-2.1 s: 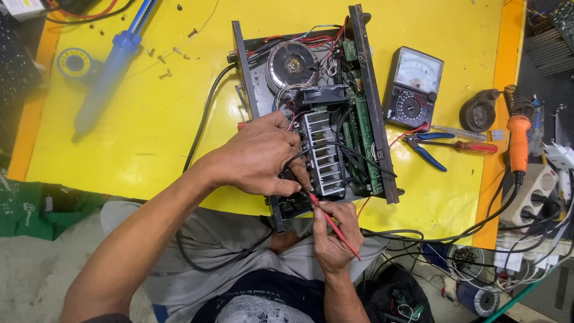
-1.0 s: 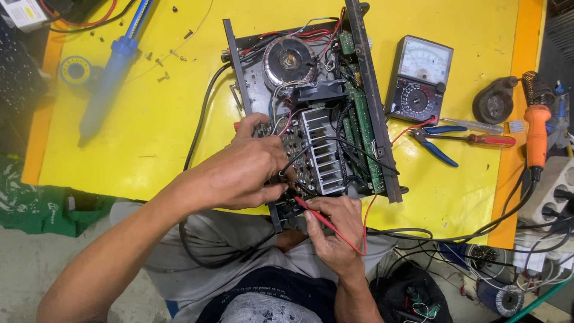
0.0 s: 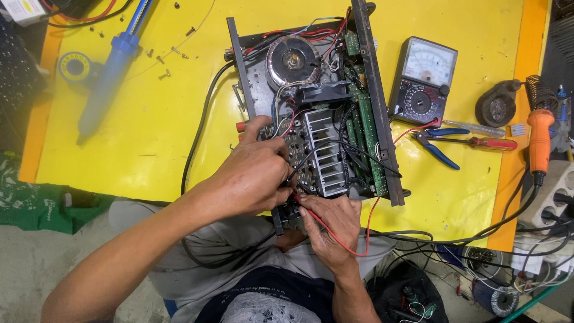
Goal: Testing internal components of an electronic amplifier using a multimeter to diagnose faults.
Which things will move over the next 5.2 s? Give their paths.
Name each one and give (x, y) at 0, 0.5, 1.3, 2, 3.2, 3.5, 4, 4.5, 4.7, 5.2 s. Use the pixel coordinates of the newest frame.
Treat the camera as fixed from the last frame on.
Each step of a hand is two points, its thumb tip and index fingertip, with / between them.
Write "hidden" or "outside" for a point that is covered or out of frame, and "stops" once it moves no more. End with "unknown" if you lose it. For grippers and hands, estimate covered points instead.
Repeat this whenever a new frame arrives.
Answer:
red multimeter probe: (302, 203) (302, 203) (315, 198) (304, 174) (301, 170) stops
black multimeter probe: (289, 178) (289, 177) (290, 147) (293, 152) stops
left hand: (286, 191)/(268, 193) (287, 191)/(270, 191) (301, 162)/(300, 159) (299, 155)/(283, 159) (302, 155)/(294, 154) (301, 156)/(290, 156) (299, 156)/(291, 155) (301, 155)/(292, 152) stops
right hand: (301, 208)/(300, 203) (302, 208)/(301, 205) (314, 204)/(319, 196) (303, 187)/(303, 173) (298, 184)/(301, 171) stops

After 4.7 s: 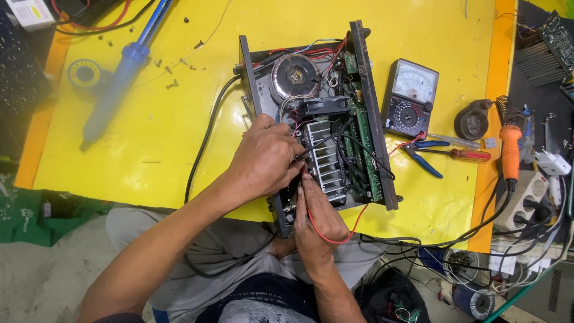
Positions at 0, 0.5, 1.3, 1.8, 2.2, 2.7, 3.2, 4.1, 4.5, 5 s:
red multimeter probe: (305, 176) (305, 175) (306, 177) (316, 187) (310, 177) (306, 178) stops
black multimeter probe: (298, 158) (297, 158) (297, 156) (291, 149) (291, 150) (292, 155) stops
left hand: (302, 163)/(295, 159) (302, 164)/(297, 159) (304, 160)/(300, 152) (299, 152)/(299, 144) (300, 149)/(302, 145) (298, 158)/(294, 153) (295, 160)/(296, 154) stops
right hand: (302, 188)/(304, 178) (301, 188)/(304, 176) (306, 191)/(308, 179) (316, 195)/(319, 189) (307, 181)/(313, 174) (304, 179)/(309, 174) stops

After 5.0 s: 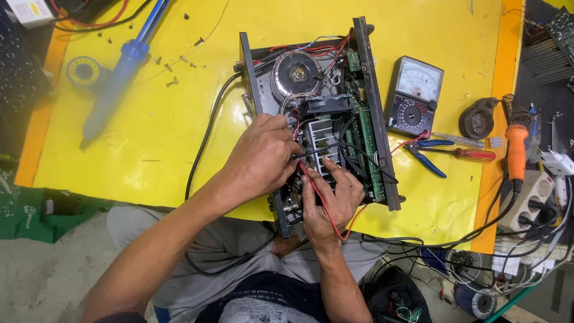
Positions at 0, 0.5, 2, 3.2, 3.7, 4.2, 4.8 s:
red multimeter probe: (307, 174) (306, 174) (306, 174) (310, 176) (290, 194) (292, 183) (288, 179)
black multimeter probe: (296, 156) (296, 154) (297, 155) (284, 134) (259, 167) (270, 191) (269, 188)
left hand: (297, 162)/(297, 157) (298, 160)/(297, 155) (298, 160)/(297, 157) (304, 142)/(302, 143) (279, 159)/(279, 147) (287, 171)/(284, 159) (285, 173)/(283, 165)
right hand: (305, 175)/(309, 171) (305, 175)/(309, 171) (304, 175)/(308, 170) (309, 181)/(312, 177) (296, 206)/(297, 201) (295, 198)/(297, 191) (293, 198)/(292, 189)

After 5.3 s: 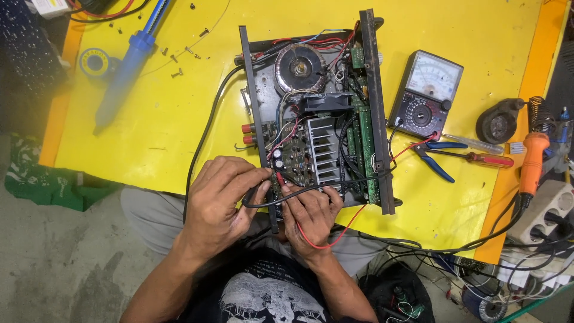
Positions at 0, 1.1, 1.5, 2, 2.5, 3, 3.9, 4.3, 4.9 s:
red multimeter probe: (282, 181) (296, 187) (296, 166) (286, 194) (285, 192) (285, 190) (286, 183) stops
black multimeter probe: (250, 195) (260, 181) (265, 175) (276, 165) (280, 164) (283, 173) (281, 146) stops
left hand: (265, 179)/(270, 174) (273, 179)/(273, 166) (275, 174)/(275, 161) (274, 169)/(278, 159) (279, 170)/(271, 162) (279, 168)/(286, 166) (283, 153)/(287, 140) stops
right hand: (285, 198)/(283, 191) (294, 206)/(289, 194) (285, 182)/(289, 172) (287, 209)/(292, 200) (286, 204)/(287, 197) (284, 206)/(286, 198) (282, 184)/(282, 178) (284, 182)/(282, 177) (282, 190)/(282, 185)

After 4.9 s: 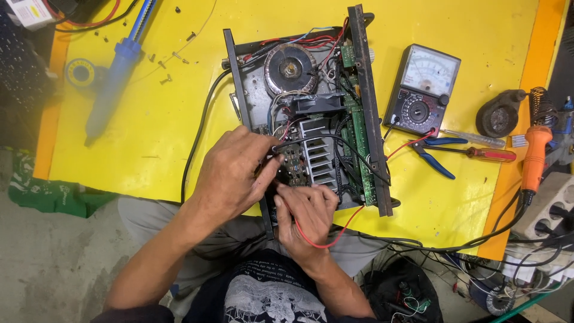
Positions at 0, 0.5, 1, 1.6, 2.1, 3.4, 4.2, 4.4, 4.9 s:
red multimeter probe: (278, 188) (290, 188) (292, 188) (286, 179) (289, 183) (285, 196) (295, 190) (297, 182) (297, 179)
black multimeter probe: (273, 151) (279, 153) (273, 174) (272, 155) (270, 150) (280, 149) (281, 151) (282, 152) (286, 157)
left hand: (277, 159)/(281, 144) (283, 158)/(276, 152) (281, 176)/(277, 165) (284, 158)/(278, 149) (280, 152)/(277, 145) (283, 151)/(282, 137) (289, 153)/(285, 144) (289, 156)/(288, 148) (289, 160)/(289, 153)
right hand: (275, 196)/(275, 190) (291, 201)/(293, 195) (294, 203)/(294, 197) (288, 193)/(288, 187) (292, 198)/(294, 190) (287, 212)/(288, 204) (297, 208)/(303, 202) (298, 193)/(302, 189) (295, 186)/(299, 180)

